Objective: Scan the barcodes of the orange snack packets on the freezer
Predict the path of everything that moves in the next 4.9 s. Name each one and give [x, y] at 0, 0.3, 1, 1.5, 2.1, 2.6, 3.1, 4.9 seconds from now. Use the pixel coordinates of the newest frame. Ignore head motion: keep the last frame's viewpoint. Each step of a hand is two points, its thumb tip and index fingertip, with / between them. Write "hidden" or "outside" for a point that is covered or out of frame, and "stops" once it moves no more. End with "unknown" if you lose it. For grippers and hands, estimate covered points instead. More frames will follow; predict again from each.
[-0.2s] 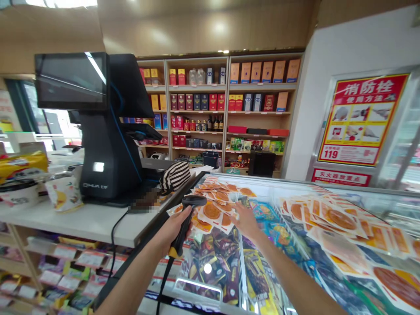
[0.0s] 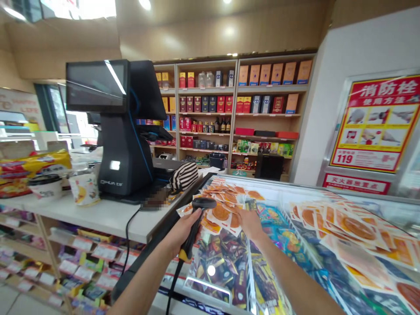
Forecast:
black handheld barcode scanner: [199, 212] [209, 213] [248, 214] [236, 207] [217, 204] [201, 205] [199, 208] [233, 213]
orange snack packet: [235, 210] [247, 204] [272, 211] [344, 198] [316, 214] hidden hidden hidden
orange snack packet: [220, 213] [220, 213] [220, 213] [220, 213] [220, 213] [220, 214] [234, 204] hidden
left hand: [201, 208]/[202, 224] [211, 210]/[211, 224] [249, 213]/[248, 228] [238, 206]/[237, 219] [219, 201]/[219, 212] [202, 203]/[205, 216] [200, 208]/[201, 222] [233, 211]/[233, 225]
right hand: [239, 213]/[237, 214] [258, 204]/[255, 205] [287, 205]/[283, 205] [368, 199]/[366, 195] [305, 214]/[301, 208] [222, 229]/[223, 211] [248, 202]/[243, 203] unknown

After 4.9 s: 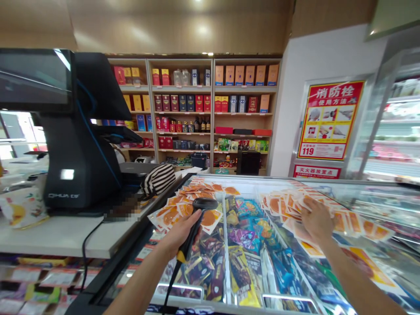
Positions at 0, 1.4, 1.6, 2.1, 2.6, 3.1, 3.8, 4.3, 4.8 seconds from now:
black handheld barcode scanner: [200, 213] [195, 216] [203, 213] [205, 209] [211, 211] [207, 208] [183, 204] [191, 209] [190, 213]
orange snack packet: hidden [233, 205] [238, 205] [257, 195] [299, 206] [298, 204] hidden hidden hidden
orange snack packet: [230, 190] [230, 190] [230, 190] [230, 190] [230, 190] [230, 190] [216, 187] [210, 199] [233, 214]
left hand: [200, 211]/[201, 224] [195, 215]/[197, 231] [201, 214]/[204, 229] [206, 210]/[207, 224] [212, 211]/[211, 225] [208, 207]/[209, 221] [182, 206]/[188, 215] [191, 208]/[194, 222] [190, 212]/[192, 224]

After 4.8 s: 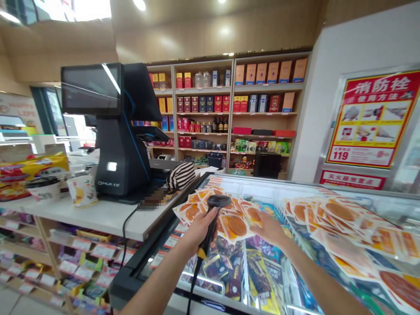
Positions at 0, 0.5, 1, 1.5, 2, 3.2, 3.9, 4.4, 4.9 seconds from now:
black handheld barcode scanner: [215, 209] [228, 215] [242, 218] [247, 216] [244, 218] [234, 219] [206, 219] [217, 226] [235, 232]
orange snack packet: [255, 215] [272, 208] [288, 204] [298, 205] [289, 207] [333, 235] [332, 245] stops
orange snack packet: [236, 226] [236, 226] [236, 226] [236, 226] [236, 226] [236, 226] [235, 226] [259, 213] [270, 207]
left hand: [216, 208]/[216, 220] [227, 215]/[227, 232] [241, 218]/[240, 233] [247, 216]/[246, 230] [242, 218]/[241, 233] [235, 219]/[235, 231] [206, 220]/[207, 235] [216, 227]/[216, 246] [235, 234]/[235, 250]
right hand: [254, 224]/[255, 210] [275, 211]/[271, 207] [291, 208]/[287, 201] [301, 208]/[298, 201] [293, 205]/[288, 203] [329, 245]/[324, 235] [231, 245]/[232, 221] [270, 206]/[265, 208] [285, 201]/[276, 201]

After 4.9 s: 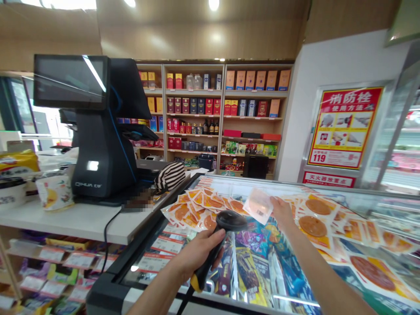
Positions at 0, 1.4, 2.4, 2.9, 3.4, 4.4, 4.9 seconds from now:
black handheld barcode scanner: [225, 227] [208, 216] [223, 220] [220, 214] [229, 209] [208, 210] [224, 217]
orange snack packet: [238, 207] [241, 207] [258, 200] [295, 188] hidden hidden hidden
orange snack packet: hidden hidden hidden hidden hidden [229, 208] [255, 206]
left hand: [224, 229]/[225, 245] [209, 216]/[208, 232] [223, 222]/[221, 237] [221, 215]/[221, 228] [229, 208]/[229, 220] [209, 209]/[210, 223] [222, 216]/[222, 232]
right hand: [271, 198]/[264, 199] [246, 217]/[242, 205] [268, 206]/[266, 209] [304, 200]/[300, 199] unknown

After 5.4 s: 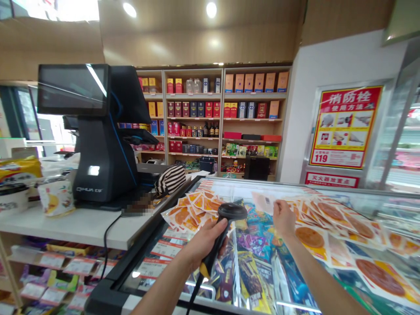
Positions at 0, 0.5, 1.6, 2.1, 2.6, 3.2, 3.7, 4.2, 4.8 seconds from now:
black handheld barcode scanner: [227, 220] [211, 215] [196, 221] [211, 218] [211, 216] [201, 216] [187, 221] [189, 222] [221, 222]
orange snack packet: [264, 202] [276, 214] hidden hidden hidden hidden hidden hidden hidden
orange snack packet: hidden hidden [240, 205] [247, 205] [261, 199] [276, 217] stops
orange snack packet: hidden hidden hidden hidden hidden hidden [219, 210] [223, 208] [263, 205]
left hand: [226, 218]/[227, 234] [210, 214]/[211, 231] [195, 222]/[197, 238] [209, 218]/[211, 237] [209, 216]/[211, 234] [199, 216]/[201, 232] [186, 221]/[189, 236] [187, 221]/[190, 242] [218, 222]/[219, 240]
right hand: [274, 205]/[272, 204] [279, 224]/[273, 219] [252, 207]/[251, 207] [259, 207]/[257, 208] [271, 208]/[269, 207] [275, 223]/[274, 223] [224, 230]/[222, 226] [232, 214]/[230, 215] [277, 208]/[275, 207]

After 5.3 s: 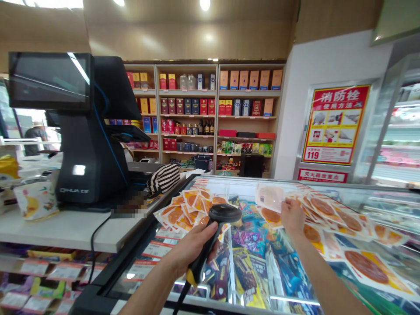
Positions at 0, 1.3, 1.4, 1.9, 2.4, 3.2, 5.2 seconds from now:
black handheld barcode scanner: [219, 221] [206, 219] [205, 219] [190, 219] [184, 219] [203, 212] [201, 207]
orange snack packet: [270, 197] [268, 212] [267, 212] [267, 214] [274, 218] [274, 218] hidden
orange snack packet: hidden [211, 227] [211, 227] [211, 227] [203, 227] [238, 204] [271, 217]
left hand: [217, 222]/[217, 238] [206, 218]/[207, 234] [204, 219]/[205, 236] [189, 219]/[190, 239] [183, 219]/[184, 236] [201, 212]/[203, 228] [202, 205]/[203, 220]
right hand: [283, 203]/[281, 201] [272, 219]/[263, 212] [270, 225]/[260, 217] [264, 224]/[260, 216] [210, 240]/[210, 222] [252, 205]/[246, 204] [268, 223]/[267, 212]

